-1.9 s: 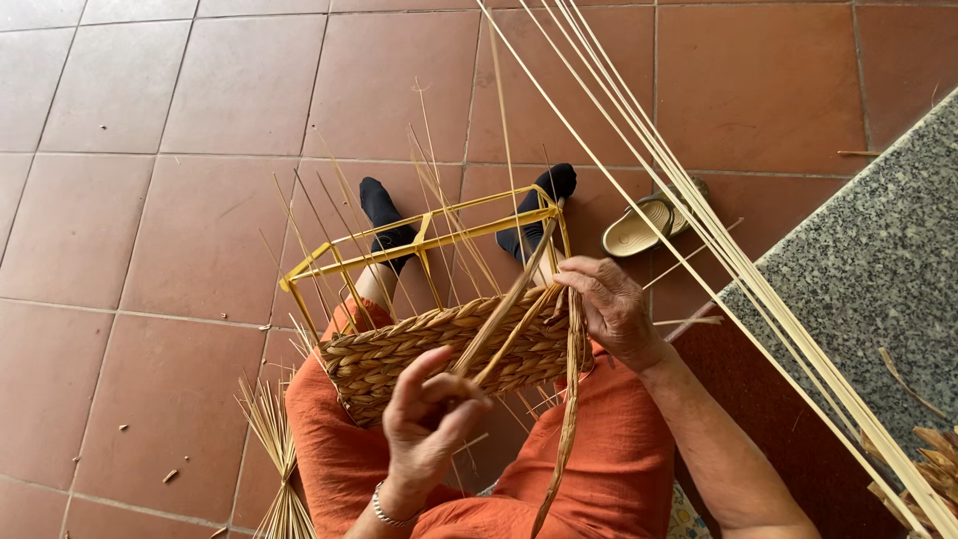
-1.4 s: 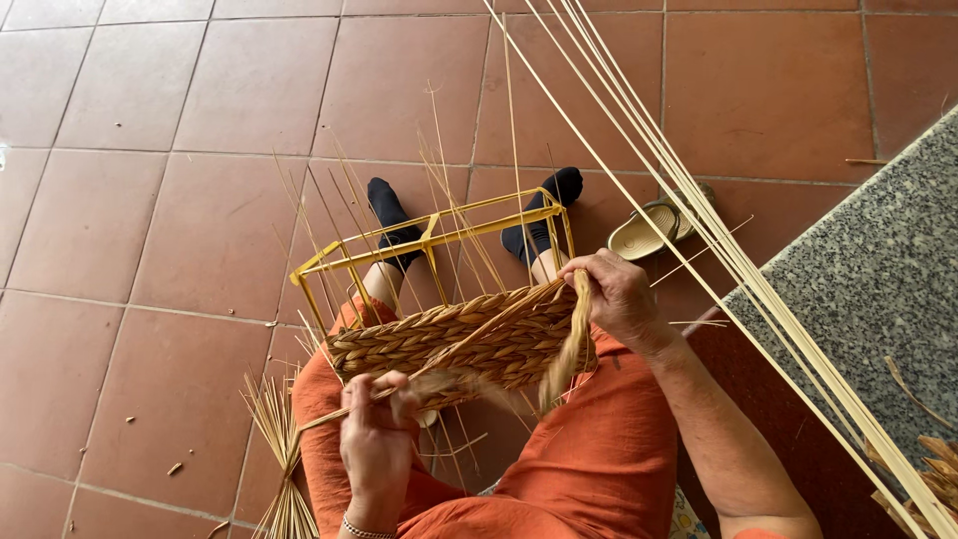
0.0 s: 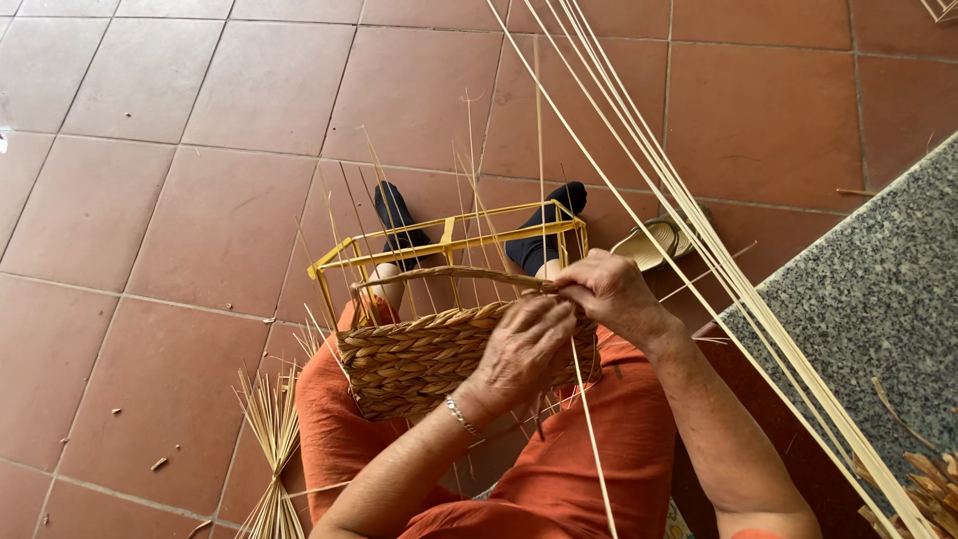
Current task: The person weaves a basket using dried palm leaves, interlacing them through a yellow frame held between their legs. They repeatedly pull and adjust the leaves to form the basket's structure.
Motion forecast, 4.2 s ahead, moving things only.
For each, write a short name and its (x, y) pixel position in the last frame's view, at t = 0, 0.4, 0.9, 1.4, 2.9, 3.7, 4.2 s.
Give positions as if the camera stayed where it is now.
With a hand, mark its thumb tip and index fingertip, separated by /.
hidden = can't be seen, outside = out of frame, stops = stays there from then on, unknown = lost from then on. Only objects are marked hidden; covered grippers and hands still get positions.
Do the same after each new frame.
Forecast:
left hand: (553, 340)/(567, 311) (506, 319)/(509, 315) (533, 349)/(545, 320) (529, 289)/(529, 259) (488, 355)/(518, 328) (523, 286)/(515, 278) (471, 315)/(466, 297)
right hand: (560, 288)/(556, 280) (561, 276)/(567, 275) (548, 274)/(544, 267) (559, 292)/(551, 281) (543, 273)/(542, 258) (542, 288)/(535, 280) (535, 301)/(536, 295)

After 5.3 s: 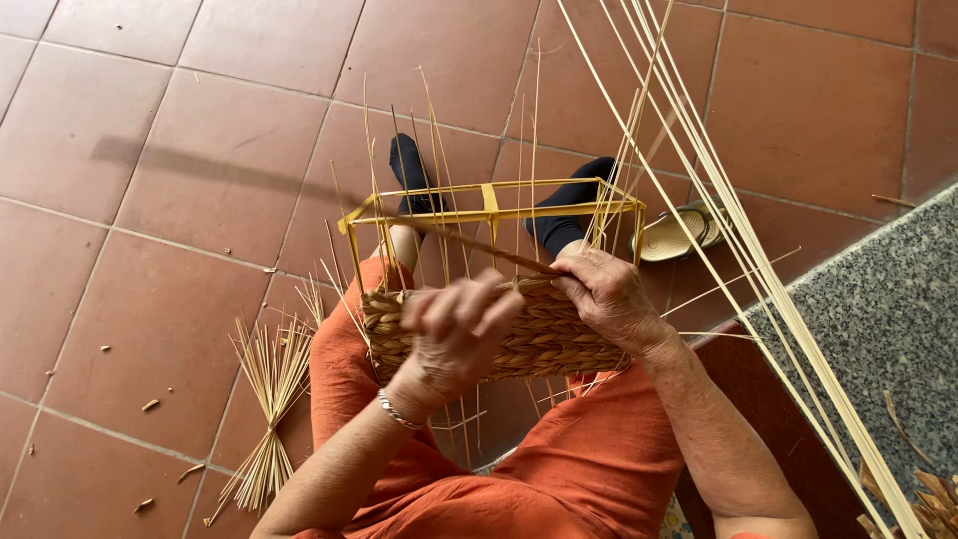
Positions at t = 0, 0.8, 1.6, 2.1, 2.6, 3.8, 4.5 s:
woven basket on yellow frame: (494, 287) (494, 284) (489, 306) (474, 305) (504, 312) (496, 287) (498, 284)
dried palm leaf strand: hidden hidden hidden hidden (808, 411) (411, 292) (375, 296)
left hand: (495, 297)/(506, 283) (519, 310)/(520, 277) (466, 295)/(443, 294) (449, 289)/(430, 291) (530, 373)/(529, 333) (541, 289)/(532, 281) (499, 279)/(494, 267)
right hand: (552, 283)/(549, 268) (538, 275)/(541, 272) (635, 318)/(630, 317) (884, 476)/(890, 471) (574, 367)/(582, 369) (559, 297)/(559, 290) (537, 271)/(526, 261)

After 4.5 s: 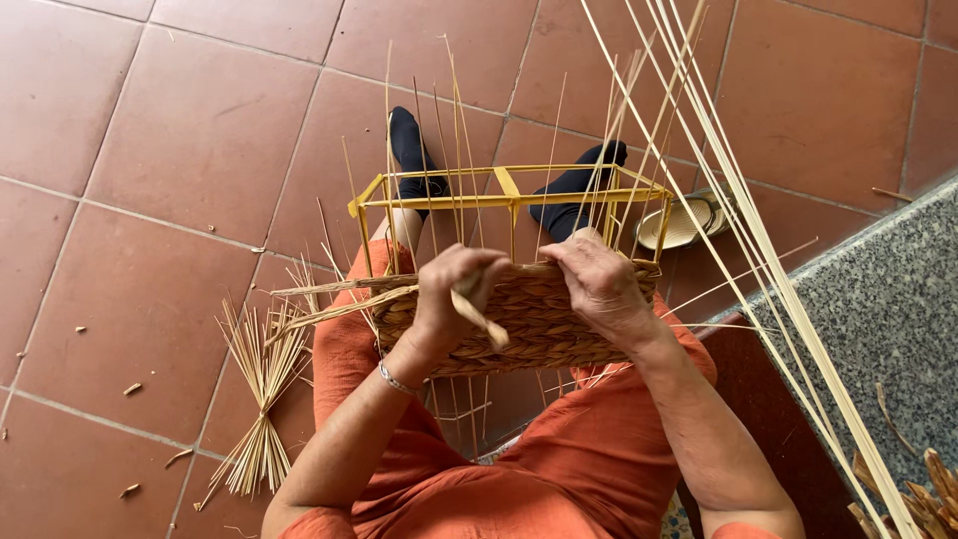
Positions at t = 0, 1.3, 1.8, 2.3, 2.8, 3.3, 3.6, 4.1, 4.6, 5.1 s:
woven basket on yellow frame: (512, 273) (513, 274) (516, 276) (517, 272) (520, 273) (556, 265) (548, 273) (527, 243) (517, 238) (511, 236)
dried palm leaf strand: (382, 281) (479, 281) (402, 309) (369, 235) (429, 143) (586, 114) (584, 158) (565, 186) (545, 192) (497, 208)
left hand: (512, 268)/(508, 255) (470, 284)/(458, 284) (490, 310)/(495, 293) (512, 276)/(521, 259) (516, 246)/(522, 236) (537, 252)/(530, 220) (552, 251)/(533, 226) (562, 233)/(541, 210) (498, 252)/(504, 247) (464, 258)/(476, 257)
right hand: (553, 261)/(543, 250) (539, 251)/(545, 251) (542, 271)/(532, 259) (531, 263)/(534, 256) (531, 244)/(532, 240) (550, 258)/(545, 245) (559, 231)/(562, 192) (568, 226)/(573, 216) (554, 231)/(568, 220) (544, 218)/(559, 206)

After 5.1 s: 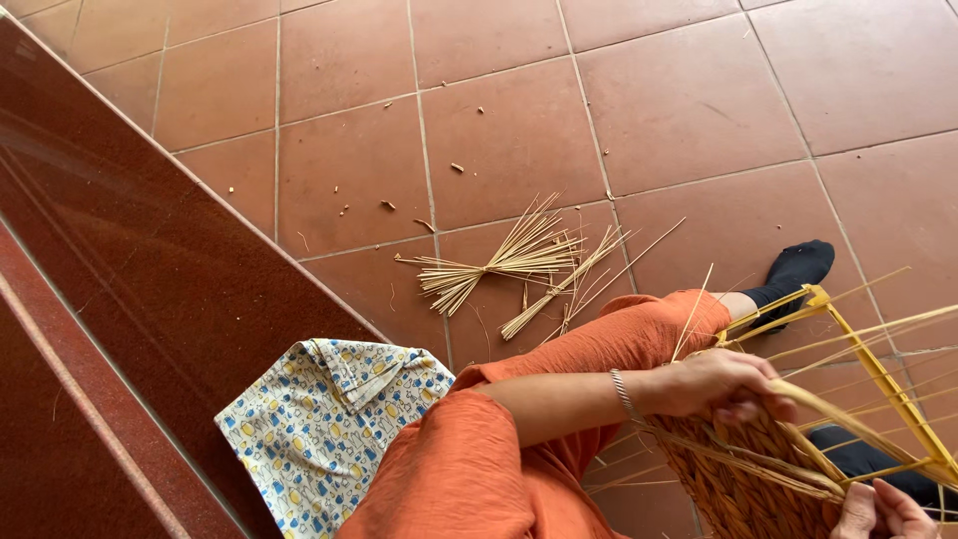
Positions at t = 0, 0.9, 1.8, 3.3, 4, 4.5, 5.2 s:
woven basket on yellow frame: (793, 434) (849, 509) (866, 509) (879, 531) (882, 530) outside (871, 526)
dried palm leaf strand: (838, 416) (695, 459) (716, 458) (727, 373) (698, 373) (789, 461) (778, 362)
left hand: (779, 410)/(774, 416) (697, 296)/(699, 307) (739, 419)/(740, 412) (876, 463)/(864, 468) (784, 443)/(790, 439) (765, 419)/(781, 413) (880, 451)/(855, 428)
right hand: (851, 469)/(874, 480) (880, 521)/(909, 513) (953, 526)/outside (884, 513)/(883, 496) (871, 489)/(882, 488) (879, 487)/(889, 465) (862, 491)/(860, 480)

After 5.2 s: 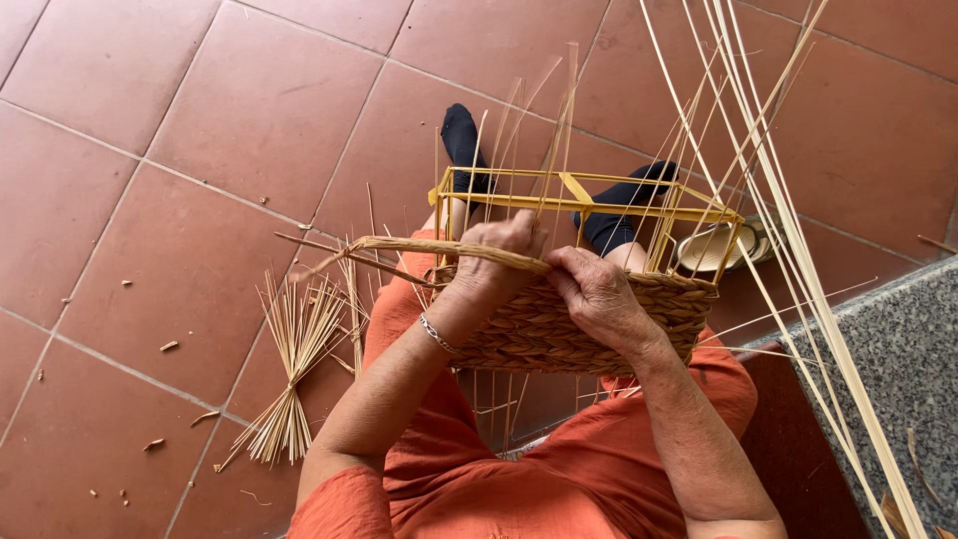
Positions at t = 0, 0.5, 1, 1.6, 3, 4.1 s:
woven basket on yellow frame: (579, 280) (589, 280) (593, 278) (591, 285) (550, 286) (529, 278)
dried palm leaf strand: (442, 249) (433, 281) (436, 281) (433, 290) (457, 304) hidden
left hand: (542, 230)/(524, 229) (493, 297)/(507, 273) (489, 315)/(486, 295) (503, 301)/(517, 287) (435, 276)/(428, 290) (472, 293)/(463, 288)
right hand: (550, 272)/(544, 266) (538, 266)/(535, 267) (539, 247)/(533, 229) (530, 271)/(530, 267) (665, 280)/(671, 276) (733, 332)/(741, 329)

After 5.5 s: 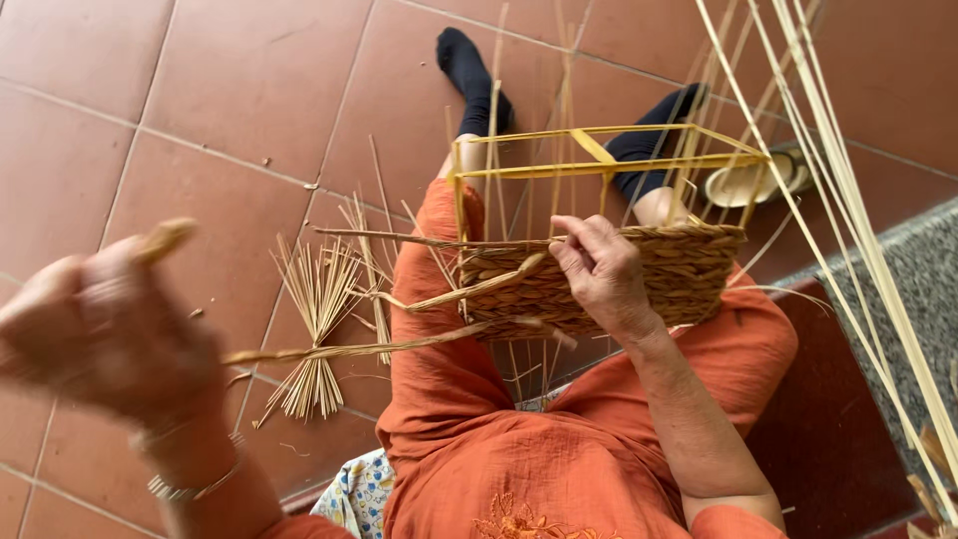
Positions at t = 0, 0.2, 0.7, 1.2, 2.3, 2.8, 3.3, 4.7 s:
dried palm leaf strand: (464, 290) (474, 293) (419, 307) (474, 294) hidden hidden hidden hidden
long dried palm leaf strand: (337, 352) (329, 298) (322, 278) (312, 300) (379, 276) (411, 248) (455, 321) (343, 193)
left hand: (92, 279)/(74, 244) (433, 253)/(449, 233) (511, 257)/(502, 254) (445, 315)/(435, 305) (502, 239)/(493, 236) (466, 286)/(484, 272) (430, 276)/(425, 270) (479, 248)/(470, 217)
right hand: (554, 247)/(555, 227) (520, 254)/(523, 239) (524, 264)/(526, 256) (522, 239)/(503, 234) (517, 248)/(514, 241) (502, 247)/(504, 246) (496, 239)/(504, 215) (502, 254)/(497, 252)

